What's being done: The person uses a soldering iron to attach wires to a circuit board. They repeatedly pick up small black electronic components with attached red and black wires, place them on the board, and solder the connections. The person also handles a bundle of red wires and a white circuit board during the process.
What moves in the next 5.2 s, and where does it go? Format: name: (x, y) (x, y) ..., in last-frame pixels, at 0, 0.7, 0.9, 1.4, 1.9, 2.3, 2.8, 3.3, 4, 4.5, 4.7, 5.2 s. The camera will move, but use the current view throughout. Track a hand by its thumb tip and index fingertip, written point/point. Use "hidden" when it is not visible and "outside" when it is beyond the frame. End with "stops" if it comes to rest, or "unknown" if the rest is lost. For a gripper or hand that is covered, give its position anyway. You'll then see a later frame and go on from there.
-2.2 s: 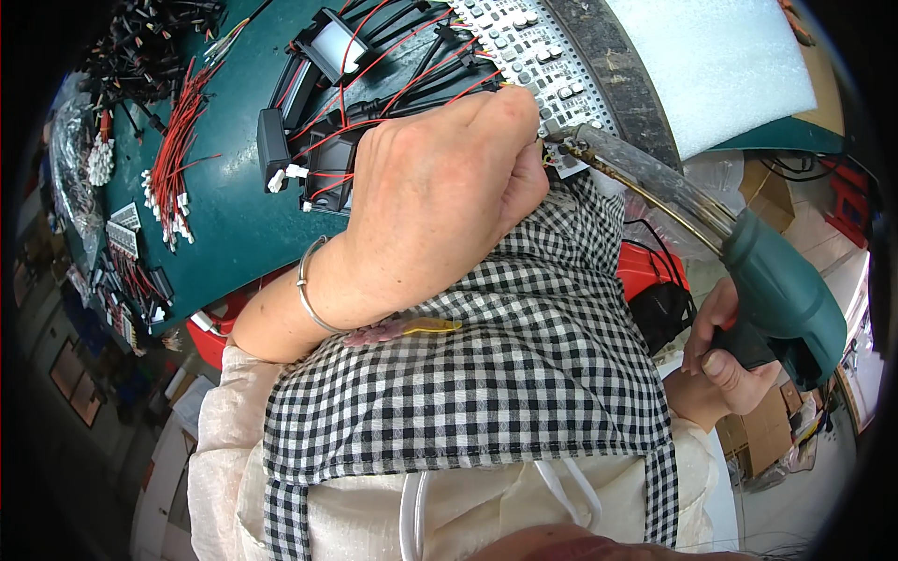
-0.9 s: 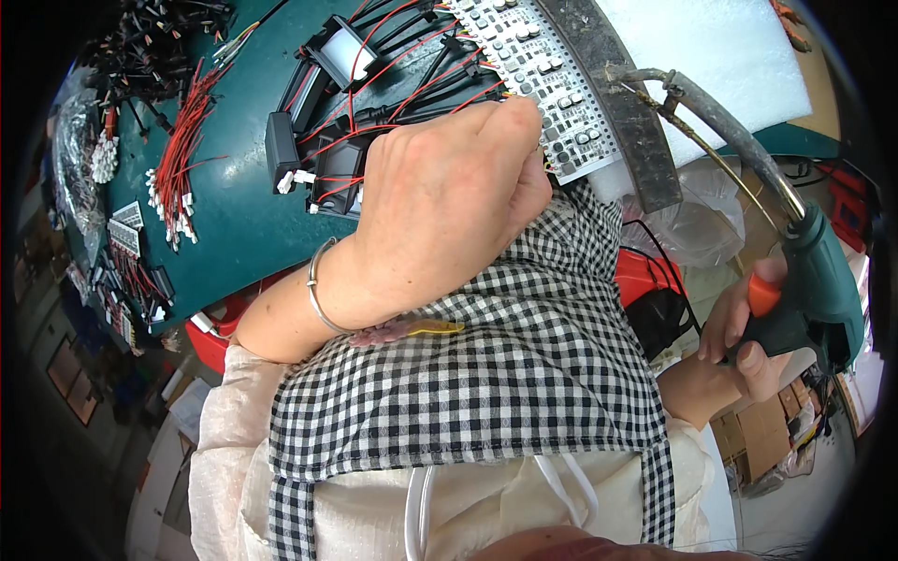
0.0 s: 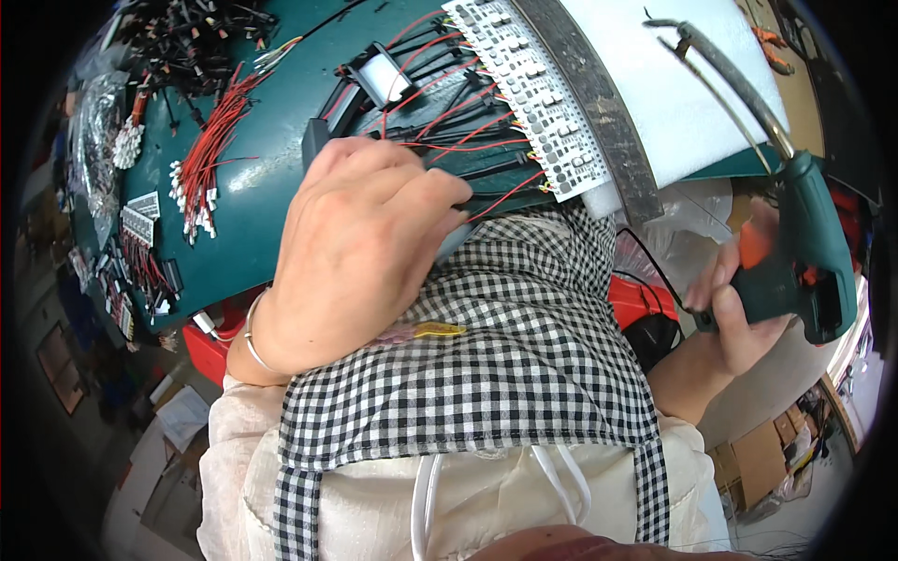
green soldering gun: (805, 231) (614, 34) (685, 20) (776, 55) (773, 45) (797, 84) hidden hidden (810, 92) (808, 137) (716, 76) (669, 74)
white circuit board strip with soldered wires: (519, 101) (519, 101) (519, 101) (548, 101) (590, 200) (197, 365) (102, 390) (156, 211) (126, 233) stops
white circuit board strip: (553, 93) (553, 93) (553, 93) (621, 87) (672, 208) (728, 192) (691, 163) (708, 213) (625, 208) (560, 120) (534, 99) (532, 84)
dark flat metal bar: (596, 98) (596, 98) (596, 98) (596, 98) (596, 98) (596, 98) (596, 98) (596, 98) (596, 98) (596, 98) (596, 98) (625, 21)
left hand: (447, 214)/(455, 191) (404, 176)/(367, 151) (430, 15)/outside (514, 41)/(488, 42) (596, 139)/(590, 128) (111, 440)/(102, 413) (87, 447)/(83, 434) (121, 214)/(125, 212) (123, 188)/(125, 172) (517, 100)/(521, 124) (496, 77)/(499, 100) (537, 156)/(511, 87)
right hand: (720, 291)/(751, 202) (591, 93)/(630, 30) (630, 85)/(677, 16) (662, 90)/(711, 46) (669, 156)/(675, 34) (791, 148)/(767, 115) (728, 132)/(763, 28) (740, 168)/(795, 111) (626, 136)/(727, 56) (713, 164)/(777, 120) (678, 124)/(734, 73) (646, 122)/(687, 62)

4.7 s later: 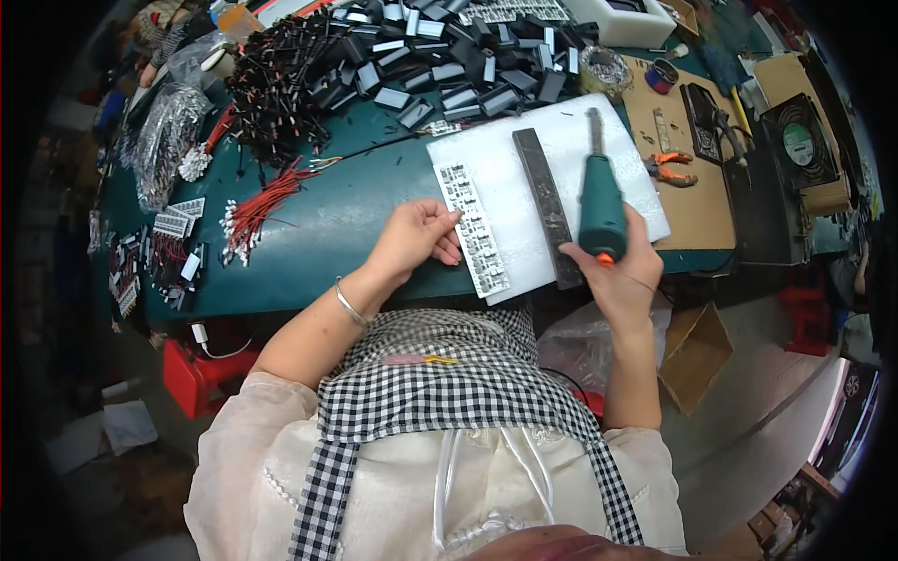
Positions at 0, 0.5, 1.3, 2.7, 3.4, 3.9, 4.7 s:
green soldering gun: (600, 208) (568, 211) (543, 241) (581, 176) (521, 145) (514, 146) (546, 151)
white circuit board strip: (473, 229) (468, 218) (465, 215) (440, 179) stops
dark flat metal bar: (547, 206) (530, 181) (483, 195) (455, 162) stops
short black cable with wire ends: hidden hidden hidden (318, 133) (440, 213) (439, 217) (452, 222)
left hand: (458, 211)/(458, 226) (472, 266)/(463, 219) (476, 268)/(471, 226) (319, 108)/(320, 87) (446, 233)/(438, 209) (448, 237)/(438, 213) (446, 229)/(437, 208)
right hand: (569, 246)/(615, 203) (551, 246)/(579, 201) (503, 253)/(539, 217) (502, 228)/(540, 177) (456, 204)/(465, 184) (451, 209)/(463, 187) (469, 223)/(502, 162)

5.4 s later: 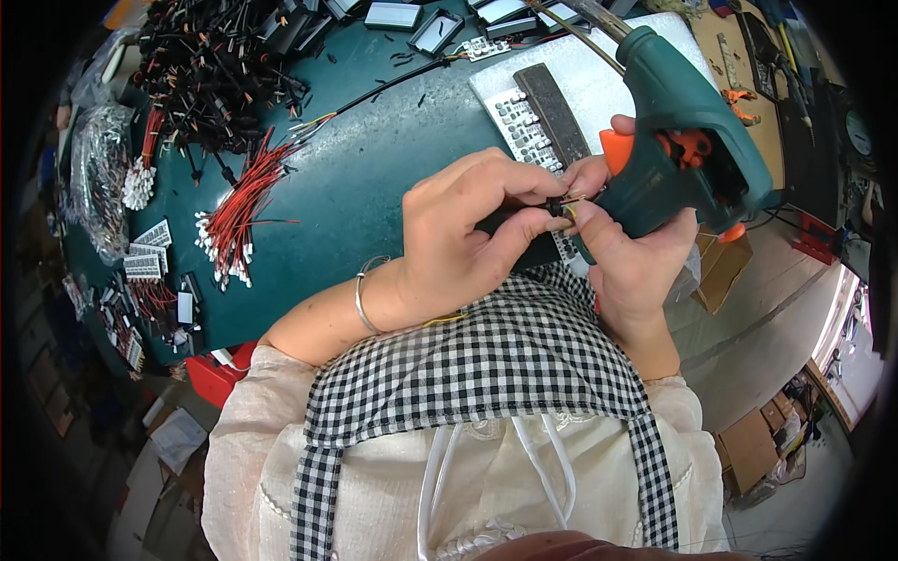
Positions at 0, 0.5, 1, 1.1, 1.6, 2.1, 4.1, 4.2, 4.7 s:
green soldering gun: (681, 123) (680, 125) (660, 120) (659, 121) (721, 206) (681, 206) (660, 195) (690, 191) (697, 203)
short black cable with wire ends: (553, 206) (554, 198) (538, 179) (534, 172) (480, 124) (457, 113) (466, 115) stops
left hand: (550, 214)/(545, 186) (560, 215)/(554, 177) (527, 174)/(539, 161) (518, 166)/(527, 156) (481, 126)/(474, 123) (473, 113)/(467, 101) stops
right hand: (577, 204)/(614, 120) (572, 199)/(612, 122) (555, 190)/(597, 118) (552, 189)/(596, 117) (657, 266)/(684, 198) (632, 272)/(660, 204) (608, 258)/(625, 215) (624, 262)/(641, 210) (638, 266)/(652, 210)

